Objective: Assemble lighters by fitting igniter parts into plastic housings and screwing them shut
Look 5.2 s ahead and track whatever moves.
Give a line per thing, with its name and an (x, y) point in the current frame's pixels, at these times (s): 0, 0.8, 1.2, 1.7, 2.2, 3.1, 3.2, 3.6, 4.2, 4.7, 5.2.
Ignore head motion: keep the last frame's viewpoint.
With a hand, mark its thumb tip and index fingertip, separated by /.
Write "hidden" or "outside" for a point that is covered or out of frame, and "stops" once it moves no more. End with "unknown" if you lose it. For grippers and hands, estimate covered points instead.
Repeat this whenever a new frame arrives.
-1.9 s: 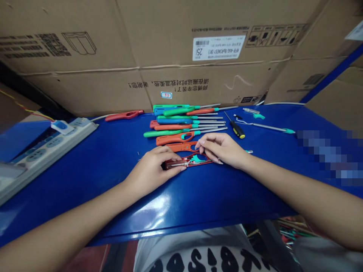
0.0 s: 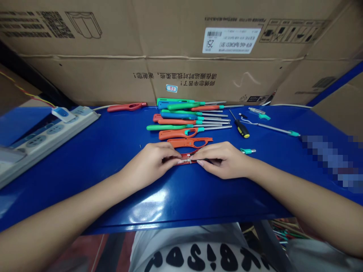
red lighter body with metal nozzle: (189, 159) (188, 159) (191, 158) (194, 158) (198, 158) (199, 157) (196, 160) stops
orange housing half: (187, 142) (187, 142) (187, 142) (190, 142) (188, 142) (193, 140) (195, 138) (196, 149) (193, 157) stops
left hand: (182, 160)/(186, 160) (181, 165)/(188, 160) (183, 165)/(185, 162) (184, 165)/(186, 157) (183, 165)/(197, 157) (185, 168)/(201, 158) (185, 162)/(197, 146) (181, 156)/(188, 147) (184, 164)/(187, 159) (184, 166)/(186, 159) (183, 163)/(186, 152)
right hand: (200, 163)/(190, 163) (196, 163)/(193, 162) (201, 163)/(195, 160) (213, 146)/(205, 145) (216, 159)/(210, 159) (212, 142)/(211, 142) (211, 140)/(212, 137) (208, 147)/(203, 142) (204, 163)/(197, 151) (204, 164)/(196, 152) (206, 161)/(201, 152)

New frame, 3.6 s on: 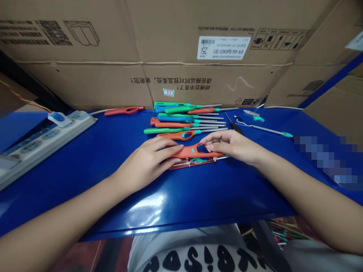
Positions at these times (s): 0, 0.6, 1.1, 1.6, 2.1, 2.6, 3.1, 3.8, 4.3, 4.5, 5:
red lighter body with metal nozzle: (192, 164) (192, 163) (192, 163) (191, 161) (190, 156) (188, 156) (185, 163) (186, 157) (179, 149) (178, 147) (182, 158)
orange housing half: (193, 152) (190, 159) (190, 160) (190, 158) (189, 154) (188, 153) (184, 161) (185, 155) (179, 147) (177, 145) (181, 156)
teal nozzle collar: hidden hidden hidden hidden hidden hidden (255, 142) (232, 138) (220, 136) (218, 134) (202, 154)
left hand: (177, 159)/(184, 149) (181, 167)/(184, 161) (181, 169)/(184, 161) (180, 166)/(183, 155) (180, 162)/(180, 158) (184, 162)/(183, 160) (194, 167)/(193, 170) (181, 166)/(183, 156) (175, 156)/(173, 153) (172, 153)/(170, 152) (183, 165)/(184, 160)
right hand: (204, 149)/(199, 145) (201, 165)/(194, 154) (201, 166)/(193, 154) (203, 163)/(198, 154) (202, 157)/(204, 154) (202, 156)/(206, 153) (201, 162)/(199, 158) (207, 150)/(208, 151) (208, 147)/(205, 128) (217, 137)/(216, 134) (201, 157)/(197, 154)

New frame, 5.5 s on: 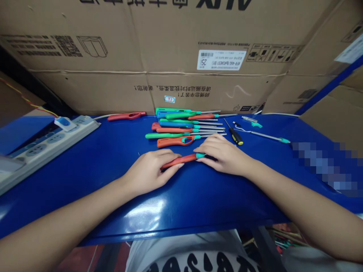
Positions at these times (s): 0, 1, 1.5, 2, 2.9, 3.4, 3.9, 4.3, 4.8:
red lighter body with metal nozzle: (181, 160) (187, 163) (192, 164) (199, 171) (198, 164) (201, 165) stops
black and yellow screwdriver: (235, 135) (235, 135) (235, 133) (220, 122) (205, 122) (214, 131) (216, 131) (216, 135) (202, 148)
teal nozzle collar: (200, 156) (208, 158) (219, 160) (223, 164) (219, 157) (224, 160) (225, 160) (224, 159) hidden
left hand: (181, 166)/(184, 162) (183, 167)/(185, 155) (181, 170)/(184, 159) (182, 180)/(195, 169) (189, 175)/(196, 164) (187, 170)/(186, 161) (187, 168)/(188, 169) (189, 172)/(189, 171) (198, 190)/(197, 192)
right hand: (199, 160)/(195, 154) (206, 160)/(208, 158) (231, 139)/(233, 133) (219, 124)/(218, 120) (215, 105)/(209, 116) (221, 115)/(216, 124) (223, 115)/(217, 124) (219, 122)/(216, 130) (192, 168)/(196, 126)

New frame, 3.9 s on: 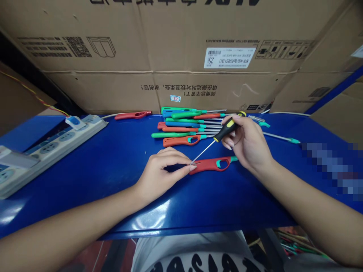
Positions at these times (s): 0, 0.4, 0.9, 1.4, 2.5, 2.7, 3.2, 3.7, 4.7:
red lighter body with metal nozzle: (210, 165) (210, 164) (210, 164) (207, 165) (205, 170) (206, 170) (204, 171) stops
black and yellow screwdriver: (226, 130) (228, 134) (219, 148) (222, 136) (218, 145) (218, 147) (218, 151) (219, 154) (218, 157)
left hand: (195, 167)/(196, 168) (196, 171)/(196, 171) (205, 189)/(204, 192) (195, 176)/(200, 161) (199, 182)/(204, 168) (199, 182)/(204, 168) (199, 183)/(202, 173) stops
right hand: (232, 114)/(225, 123) (228, 121)/(225, 129) (201, 168)/(207, 125) (205, 146)/(222, 112) (201, 156)/(215, 124) (201, 158)/(215, 125) (200, 163)/(216, 132) (200, 164)/(218, 134) (200, 167)/(209, 140)

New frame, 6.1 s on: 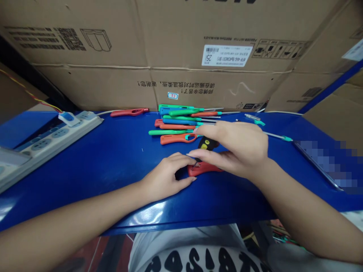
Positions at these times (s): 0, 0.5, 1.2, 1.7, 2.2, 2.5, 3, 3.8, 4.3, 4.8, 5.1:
black and yellow screwdriver: (207, 144) (198, 141) (198, 142) (197, 142) (198, 144) (199, 145) (200, 142) (205, 144) (202, 144) (198, 147) (199, 144)
right hand: (192, 155)/(187, 135) (204, 134)/(184, 123) (201, 139)/(184, 126) (205, 135)/(180, 124) (200, 140)/(181, 131) (204, 144)/(179, 127) (194, 147)/(184, 128) (192, 155)/(186, 137) (195, 148)/(188, 136) (200, 145)/(183, 133) (191, 147)/(184, 133)

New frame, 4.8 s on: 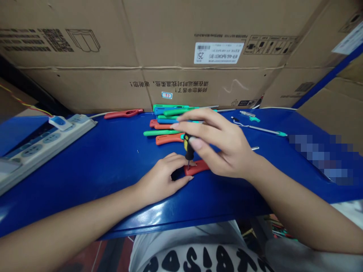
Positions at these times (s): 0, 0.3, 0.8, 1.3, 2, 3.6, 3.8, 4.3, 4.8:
red lighter body with metal nozzle: (200, 167) (200, 167) (202, 169) (193, 169) (192, 126) (174, 104) stops
black and yellow screwdriver: (189, 147) (190, 144) (190, 144) (190, 149) (250, 106) (229, 123) stops
red housing half: (123, 113) (123, 113) (123, 113) (123, 113) (123, 113) (120, 107) (130, 90) (217, 154) (209, 138)
red housing half: (123, 115) (123, 115) (123, 115) (123, 115) (123, 115) (116, 113) (127, 100) (224, 156) (204, 152)
teal nozzle collar: hidden hidden hidden hidden (215, 123) (193, 105) stops
left hand: (192, 176)/(197, 168) (192, 176)/(195, 168) (191, 175)/(195, 170) (188, 174)/(191, 170) (178, 129)/(185, 126) (127, 104)/(117, 111) (127, 93)/(119, 97) (194, 162)/(199, 162) (188, 165)/(194, 142)
right hand: (191, 144)/(174, 133) (183, 147)/(176, 133) (194, 142)/(175, 134) (193, 152)/(177, 142) (245, 108)/(246, 105) (225, 124)/(229, 110) (220, 125)/(220, 110) (208, 164)/(209, 161) (220, 133)/(221, 137)

